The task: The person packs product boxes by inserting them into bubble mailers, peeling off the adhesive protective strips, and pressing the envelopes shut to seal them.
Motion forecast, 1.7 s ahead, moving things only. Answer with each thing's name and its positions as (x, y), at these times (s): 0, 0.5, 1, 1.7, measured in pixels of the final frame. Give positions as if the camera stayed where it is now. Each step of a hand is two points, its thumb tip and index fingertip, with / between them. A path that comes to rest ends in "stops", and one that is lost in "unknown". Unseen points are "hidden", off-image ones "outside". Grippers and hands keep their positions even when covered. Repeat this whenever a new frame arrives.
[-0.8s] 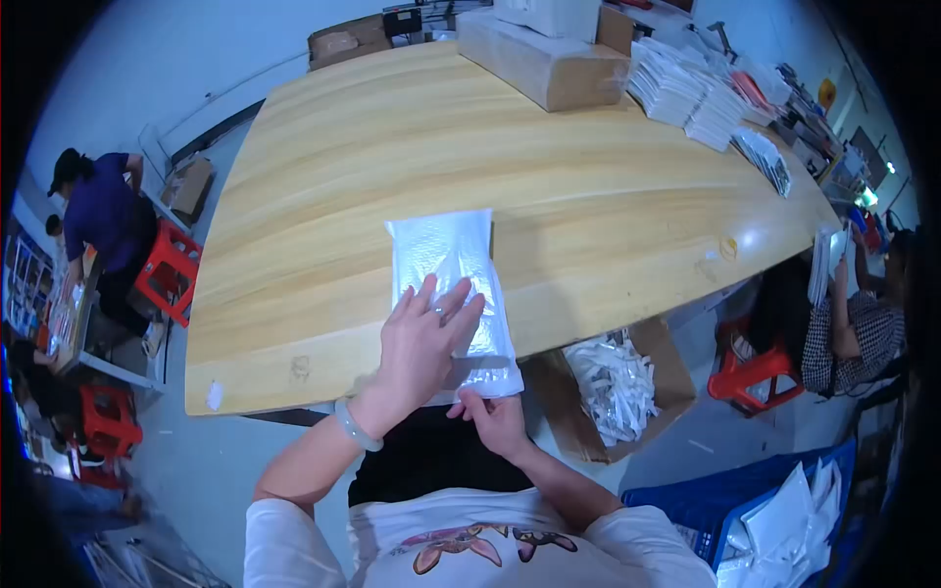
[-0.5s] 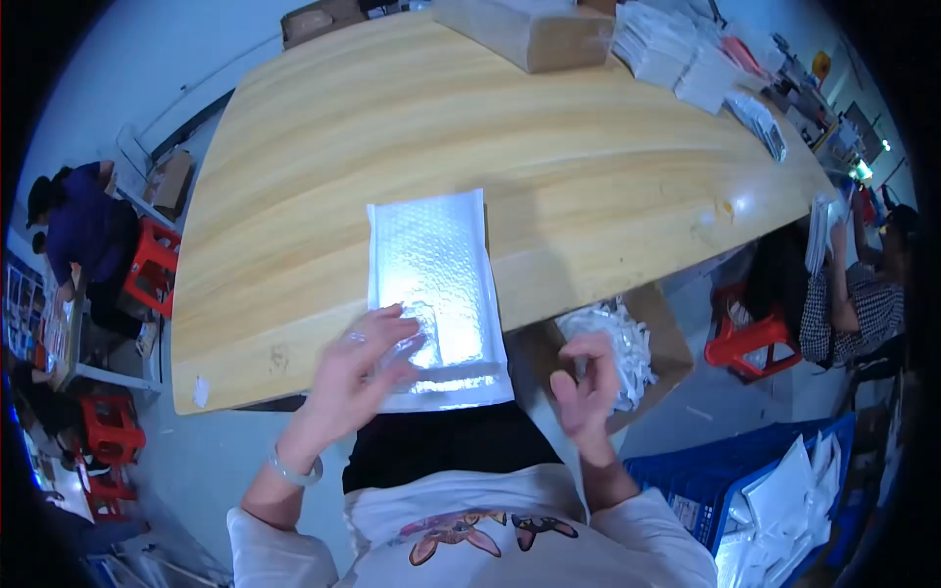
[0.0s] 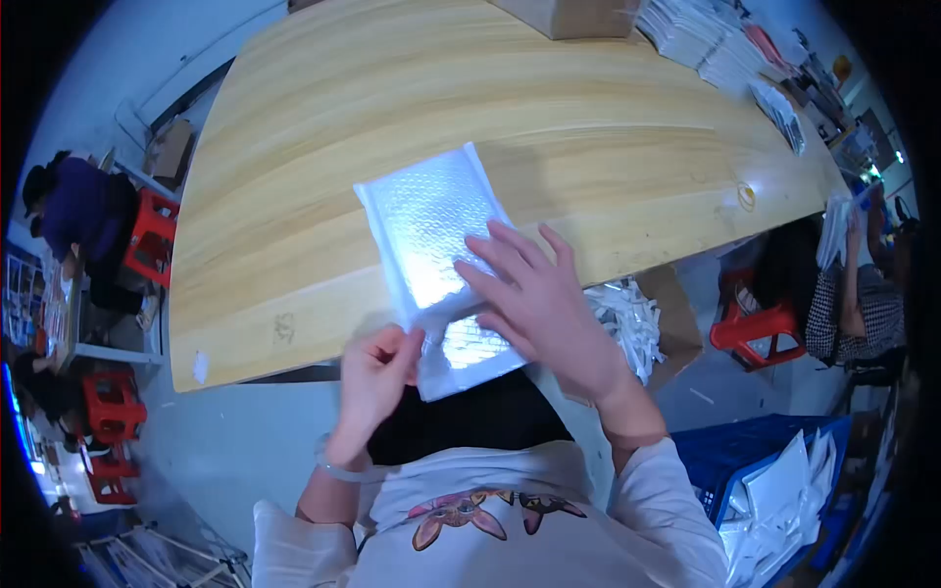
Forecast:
white bubble mailer: (445, 269) (467, 267) (454, 289) (451, 289)
left hand: (417, 344)/(418, 360) (420, 345)/(419, 342) (386, 357)/(377, 341) (392, 361)/(401, 359)
right hand: (476, 322)/(460, 281) (442, 397)/(437, 392) (632, 344)/(631, 341) (719, 534)/(742, 535)

